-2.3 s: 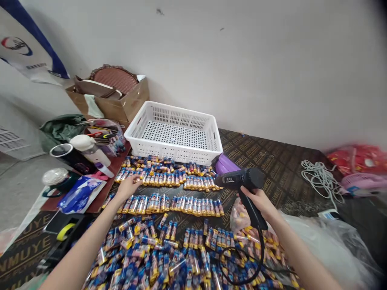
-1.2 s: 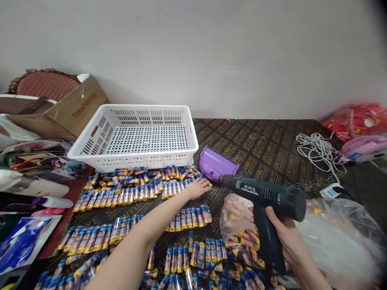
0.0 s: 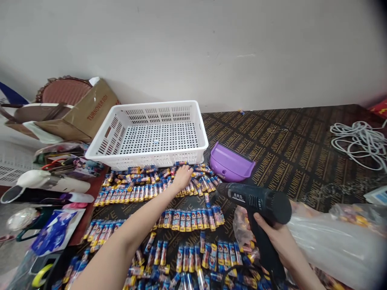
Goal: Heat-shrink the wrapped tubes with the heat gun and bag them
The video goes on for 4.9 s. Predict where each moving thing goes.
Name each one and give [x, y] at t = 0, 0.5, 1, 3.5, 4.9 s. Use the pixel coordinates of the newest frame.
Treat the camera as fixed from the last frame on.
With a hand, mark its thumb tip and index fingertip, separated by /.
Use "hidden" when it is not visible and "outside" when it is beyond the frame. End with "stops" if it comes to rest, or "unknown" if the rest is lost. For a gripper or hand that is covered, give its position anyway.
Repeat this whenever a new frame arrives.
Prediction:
black heat gun: [257, 209] [232, 204] [223, 200] hidden [111, 208]
left hand: [192, 175]/[192, 174] [169, 177]/[173, 175] [165, 189]/[173, 183] [187, 204]/[190, 202] outside
right hand: [252, 214]/[252, 217] [229, 209]/[229, 213] [219, 204]/[218, 206] unknown

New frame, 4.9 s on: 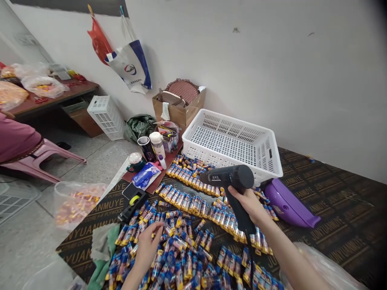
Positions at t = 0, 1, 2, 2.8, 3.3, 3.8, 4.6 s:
black heat gun: [232, 185] [292, 217] [232, 188] [285, 216] [278, 211] [239, 194] [216, 179]
left hand: [163, 227]/[165, 225] [227, 200]/[229, 195] [173, 172]/[174, 172] [207, 184]/[194, 175] [221, 178]/[222, 176] [168, 174]/[167, 173] [172, 177]/[173, 174]
right hand: [228, 186]/[228, 189] [289, 219]/[283, 219] [229, 190]/[228, 192] [283, 218]/[280, 219] [278, 215]/[272, 215] [237, 195]/[236, 195] [213, 181]/[213, 184]

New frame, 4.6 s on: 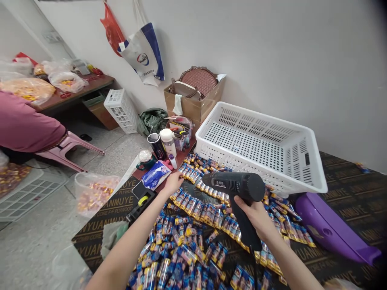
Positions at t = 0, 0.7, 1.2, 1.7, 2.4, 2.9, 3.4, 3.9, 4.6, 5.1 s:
black heat gun: [237, 193] [292, 221] [248, 192] [213, 178] [284, 209] [340, 239] [384, 284] [271, 214] [249, 210] outside
small bunch of blue and yellow wrapped tubes: hidden hidden [167, 182] [140, 238] [172, 194] hidden hidden hidden hidden hidden
left hand: [183, 179]/[184, 176] [199, 178]/[195, 169] [175, 183]/[169, 176] [148, 232]/[143, 226] [178, 190]/[174, 187] unknown
right hand: [234, 196]/[233, 197] [290, 224]/[287, 227] [245, 194]/[244, 199] [211, 182]/[212, 182] [279, 211]/[277, 217] [335, 240]/[327, 249] [380, 289]/[362, 288] [270, 217]/[265, 222] [247, 212]/[245, 216] outside

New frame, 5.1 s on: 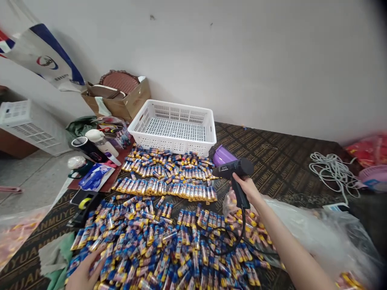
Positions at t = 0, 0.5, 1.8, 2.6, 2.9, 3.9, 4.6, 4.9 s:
black heat gun: [235, 175] [247, 193] [280, 215] [244, 204] [230, 202] [239, 201] [203, 191] [230, 198]
left hand: [105, 260]/[106, 249] [114, 288]/[114, 274] [204, 208]/[207, 196] [182, 168]/[182, 162] [176, 183]/[176, 179] [187, 168]/[179, 161] [158, 231]/[157, 226] [165, 224]/[165, 219]
right hand: [232, 174]/[232, 180] [245, 196]/[245, 200] [277, 218]/[271, 217] [244, 207]/[240, 207] [231, 207]/[229, 208] [238, 205]/[236, 204] [201, 194]/[199, 191] [228, 201]/[227, 199]

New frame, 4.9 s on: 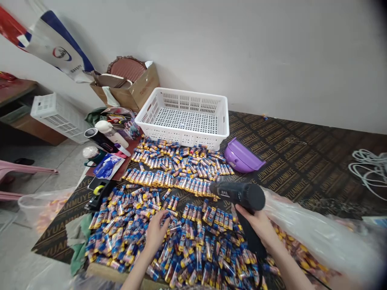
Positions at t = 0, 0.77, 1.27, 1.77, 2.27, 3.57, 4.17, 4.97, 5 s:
black heat gun: [240, 201] [255, 207] [285, 212] [256, 208] [262, 208] [233, 195] [257, 210] [283, 210] [285, 210]
left hand: [168, 218]/[169, 213] [191, 218]/[194, 215] [219, 191]/[227, 190] [187, 171]/[187, 165] [196, 184]/[185, 174] [173, 180]/[170, 175] [175, 203]/[175, 199] [210, 203]/[219, 200] [213, 203]/[222, 201]
right hand: [237, 205]/[236, 201] [252, 210]/[251, 203] [282, 214]/[280, 211] [253, 212]/[251, 210] [257, 211]/[255, 208] [230, 199]/[228, 199] [253, 213]/[250, 210] [279, 212]/[278, 208] [283, 213]/[282, 208]

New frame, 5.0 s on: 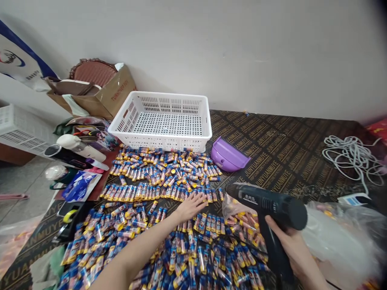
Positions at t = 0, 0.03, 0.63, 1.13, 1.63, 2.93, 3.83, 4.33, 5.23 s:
black heat gun: [268, 212] [270, 211] [251, 214] [223, 209] [189, 202] [226, 214] [180, 220] [171, 222] [206, 212]
left hand: [199, 211]/[208, 206] [202, 211]/[211, 207] [193, 166]/[199, 161] [140, 201]/[142, 194] [107, 260]/[109, 251] [170, 261]/[171, 242] [112, 277]/[120, 264] [113, 284]/[120, 269] [127, 282]/[134, 268]
right hand: [264, 215]/[264, 208] [268, 216]/[267, 209] [246, 219]/[244, 218] [220, 217]/[220, 212] [186, 210]/[188, 206] [226, 222]/[223, 217] [174, 228]/[179, 218] [166, 230]/[170, 221] [201, 217]/[204, 216]

